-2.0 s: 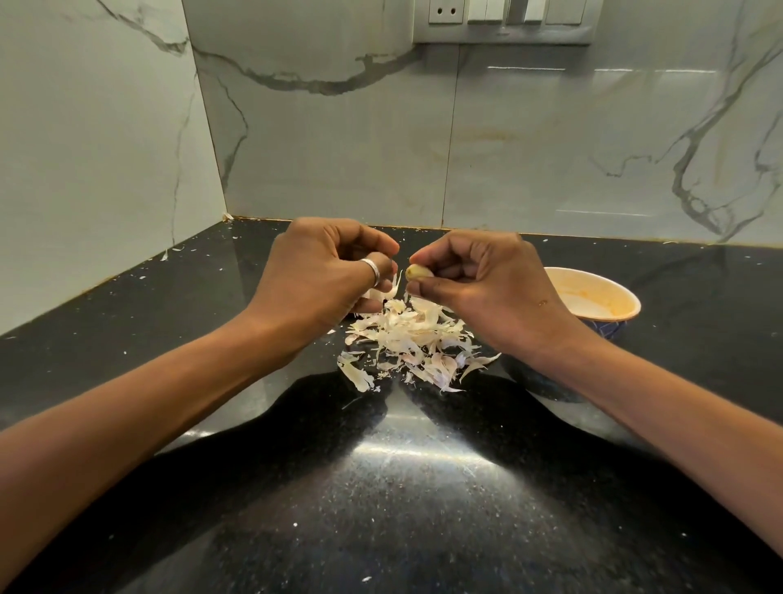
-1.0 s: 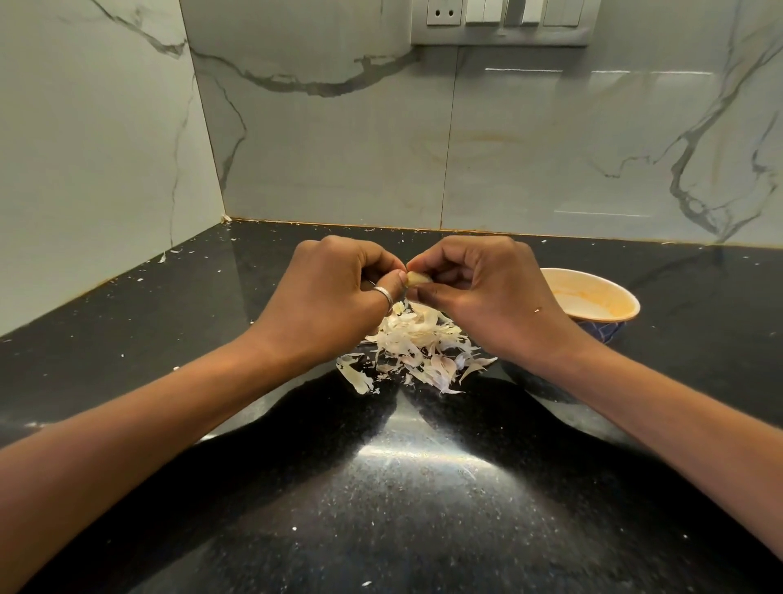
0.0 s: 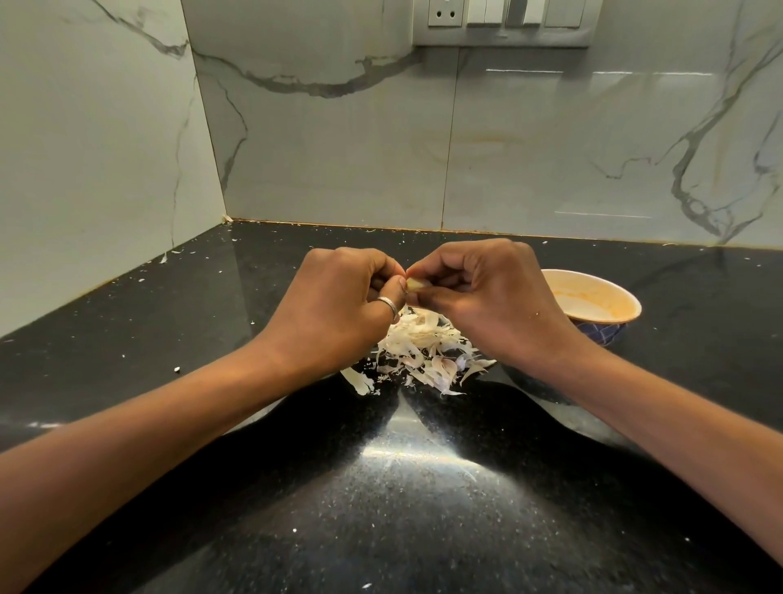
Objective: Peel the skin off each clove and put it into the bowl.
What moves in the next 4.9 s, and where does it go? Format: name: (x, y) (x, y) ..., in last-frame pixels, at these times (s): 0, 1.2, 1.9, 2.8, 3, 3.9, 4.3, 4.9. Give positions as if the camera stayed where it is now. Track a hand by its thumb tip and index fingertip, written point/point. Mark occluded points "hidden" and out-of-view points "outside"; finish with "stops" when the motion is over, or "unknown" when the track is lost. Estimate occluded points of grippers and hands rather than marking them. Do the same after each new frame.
pale yellow garlic clove: (415, 284) (413, 284) (409, 278) (418, 265) (415, 267) (414, 269) (416, 270) (416, 263)
left hand: (402, 278)/(410, 284) (396, 279)/(401, 292) (402, 275)/(406, 283) (421, 276)/(417, 234) (413, 276)/(416, 253) (413, 268)/(413, 265) (415, 268)/(413, 266) (404, 266)/(410, 264)
right hand: (407, 295)/(407, 281) (414, 294)/(404, 276) (417, 293)/(413, 275) (429, 265)/(415, 257) (423, 266)/(412, 259) (421, 257)/(409, 264) (420, 256)/(415, 257) (417, 283)/(414, 268)

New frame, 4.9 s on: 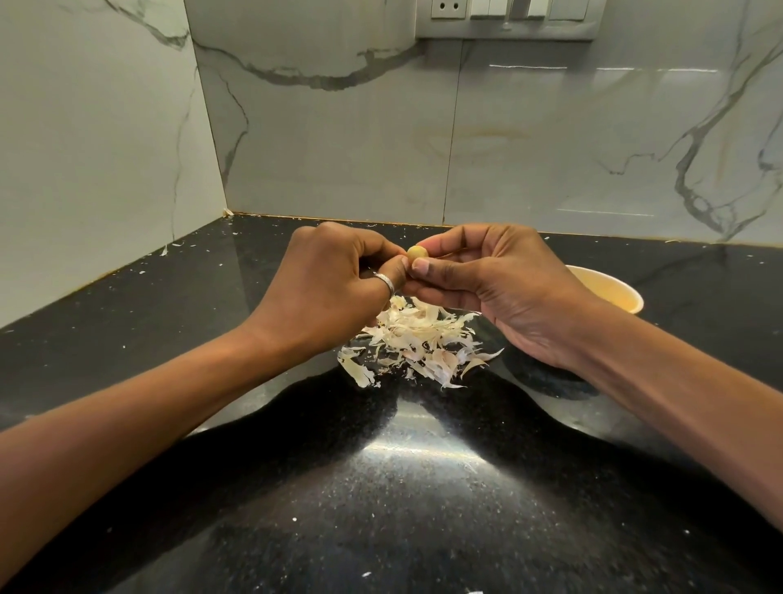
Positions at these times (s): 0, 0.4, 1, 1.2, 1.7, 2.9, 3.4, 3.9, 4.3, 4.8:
pale yellow garlic clove: (417, 256) (415, 257) (421, 252) (422, 253) (418, 260) (412, 260) (414, 270) stops
partial garlic bulb with stem: hidden (368, 263) (370, 270) (370, 272) (372, 278) (375, 281) (371, 286) (369, 256) stops
left hand: (406, 259)/(411, 257) (398, 257)/(404, 258) (413, 266)/(412, 257) (409, 266)/(416, 253) (410, 266)/(412, 265) (413, 271)/(412, 269) (417, 269)/(410, 278) (410, 277)/(412, 284) stops

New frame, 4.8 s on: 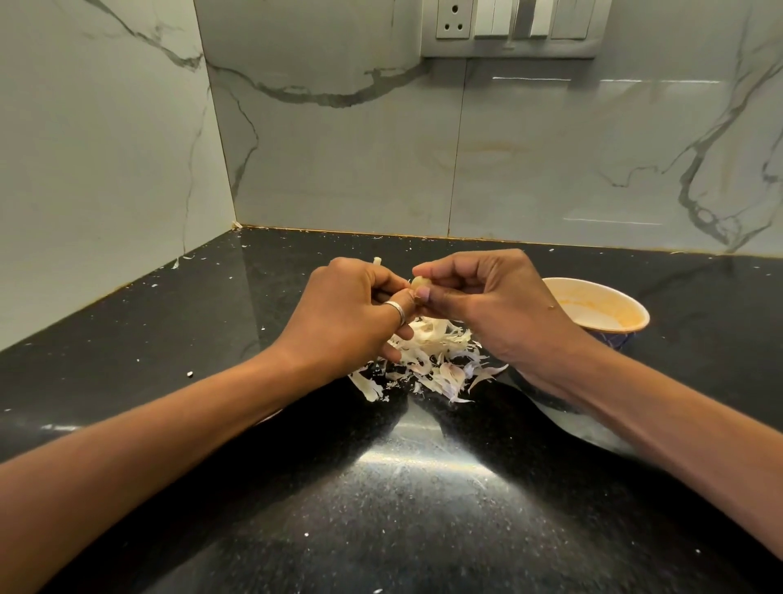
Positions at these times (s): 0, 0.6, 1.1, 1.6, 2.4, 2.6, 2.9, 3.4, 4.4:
partial garlic bulb with stem: (377, 269) (377, 269) (377, 268) (377, 269) (377, 267) (377, 267) (377, 266) (378, 273) (378, 286)
left hand: (417, 294)/(417, 299) (417, 297)/(421, 298) (419, 296)/(417, 304) (415, 293)/(420, 299) (416, 299)/(417, 301) (415, 297)/(416, 303) (413, 293)/(409, 301) (403, 282)/(409, 284) (414, 277)/(416, 270)
right hand: (419, 298)/(414, 274) (421, 297)/(417, 272) (419, 298)/(415, 275) (420, 294)/(417, 271) (417, 297)/(414, 271) (417, 296)/(415, 270) (411, 296)/(409, 273) (426, 284)/(417, 270) (416, 295)/(408, 271)

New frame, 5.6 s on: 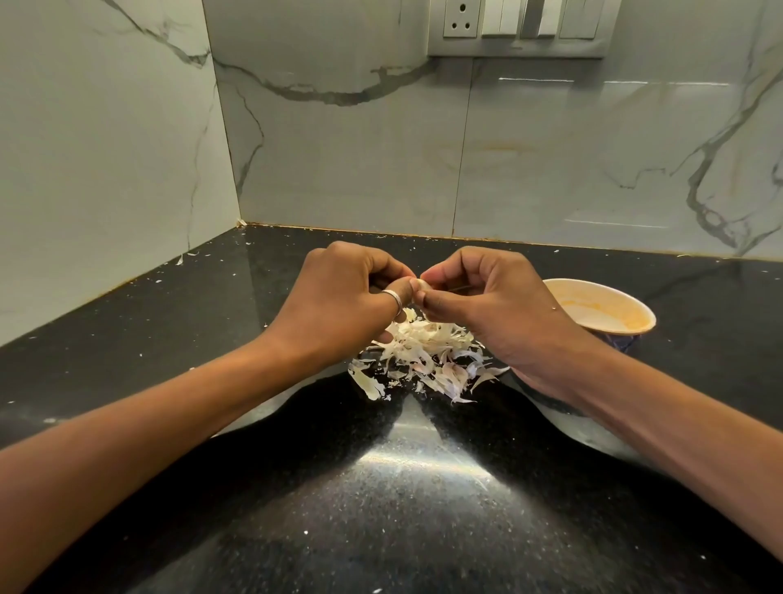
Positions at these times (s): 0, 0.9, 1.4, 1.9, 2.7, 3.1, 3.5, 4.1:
pale yellow garlic clove: (418, 288) (420, 295) (422, 283) (434, 271) (426, 284) (423, 287) (420, 287) (434, 281)
partial garlic bulb with stem: hidden (382, 267) (382, 266) (396, 294) hidden hidden hidden (394, 296)
left hand: (413, 283)/(417, 282) (404, 294)/(414, 302) (396, 281)/(402, 296) (390, 270)/(391, 295) (420, 280)/(420, 279) (415, 279)/(415, 288) (410, 281)/(411, 287) (397, 274)/(412, 269)
right hand: (416, 295)/(424, 287) (414, 302)/(419, 292) (430, 295)/(428, 277) (442, 283)/(435, 266) (429, 295)/(419, 278) (427, 296)/(413, 276) (417, 306)/(405, 275) (429, 289)/(423, 271)

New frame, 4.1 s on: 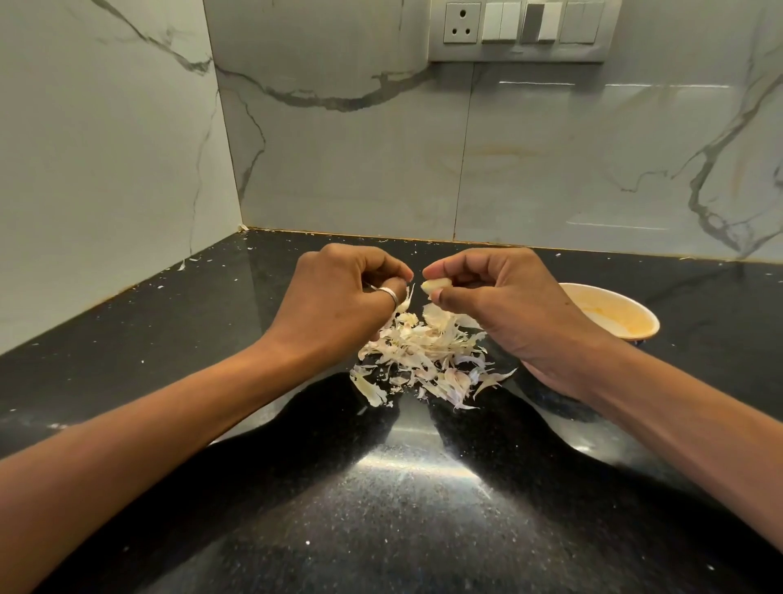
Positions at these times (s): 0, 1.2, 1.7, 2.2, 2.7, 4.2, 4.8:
pale yellow garlic clove: (436, 287) (427, 289) (428, 286) (426, 292) (433, 281) (444, 275) (561, 257)
left hand: (399, 280)/(413, 275) (424, 286)/(418, 300) (423, 287)/(418, 298) (417, 289)/(415, 305) (426, 290)/(425, 293) (416, 292)/(415, 290) (408, 305)/(393, 309)
right hand: (430, 295)/(424, 277) (430, 298)/(425, 278) (433, 294)/(425, 275) (428, 296)/(422, 279) (438, 288)/(432, 270) (451, 281)/(442, 268) (566, 255)/(556, 255)

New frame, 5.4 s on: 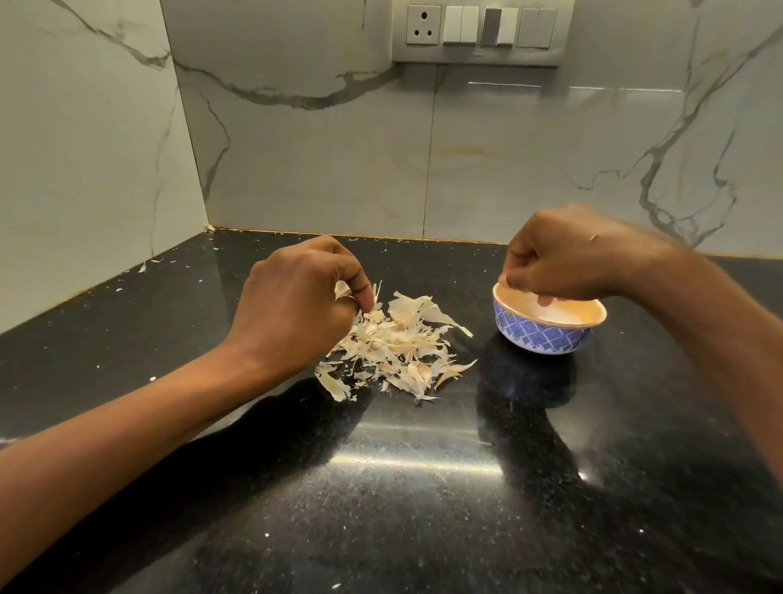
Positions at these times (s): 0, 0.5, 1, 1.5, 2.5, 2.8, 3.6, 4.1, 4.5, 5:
left hand: (353, 304)/(374, 309) (329, 282)/(344, 277) (328, 289)/(347, 289) (337, 295)/(351, 293) (380, 293)/(380, 273) (378, 291)/(378, 273) (369, 301)/(377, 291) (377, 309)/(380, 304) (380, 308)/(380, 302) (380, 298)/(379, 294)
right hand: (503, 275)/(507, 286) (390, 277)/(360, 264) (379, 308)/(366, 315) (398, 260)/(377, 252) (378, 286)/(371, 280) (377, 283)/(377, 273) (384, 280)/(374, 283) (389, 291)/(382, 302) (388, 293)/(381, 298) (390, 286)/(382, 287)

